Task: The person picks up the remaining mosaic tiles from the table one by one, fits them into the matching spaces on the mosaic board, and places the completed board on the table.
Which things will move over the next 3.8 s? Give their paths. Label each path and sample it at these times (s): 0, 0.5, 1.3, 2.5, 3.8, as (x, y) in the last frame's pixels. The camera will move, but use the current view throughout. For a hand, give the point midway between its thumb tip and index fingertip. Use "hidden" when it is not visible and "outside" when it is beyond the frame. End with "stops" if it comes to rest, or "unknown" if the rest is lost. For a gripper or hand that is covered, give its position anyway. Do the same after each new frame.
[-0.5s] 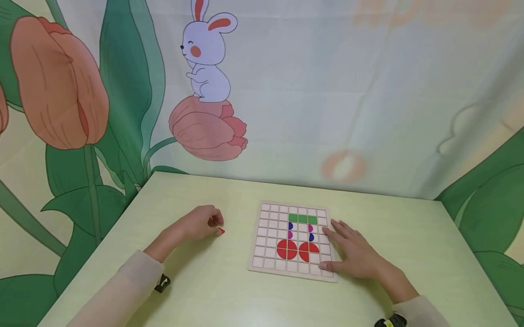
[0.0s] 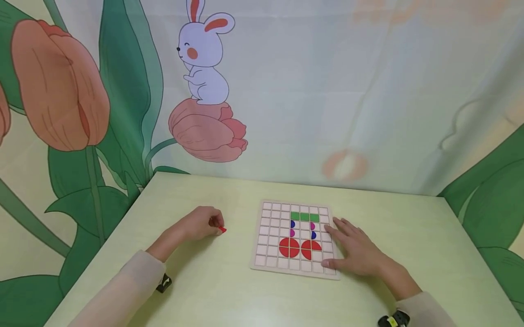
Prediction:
red quarter-circle mosaic tile: (223, 230) (228, 227) (271, 226) (314, 257) (314, 261)
left hand: (225, 225) (232, 219) (272, 220) (308, 248) (310, 250)

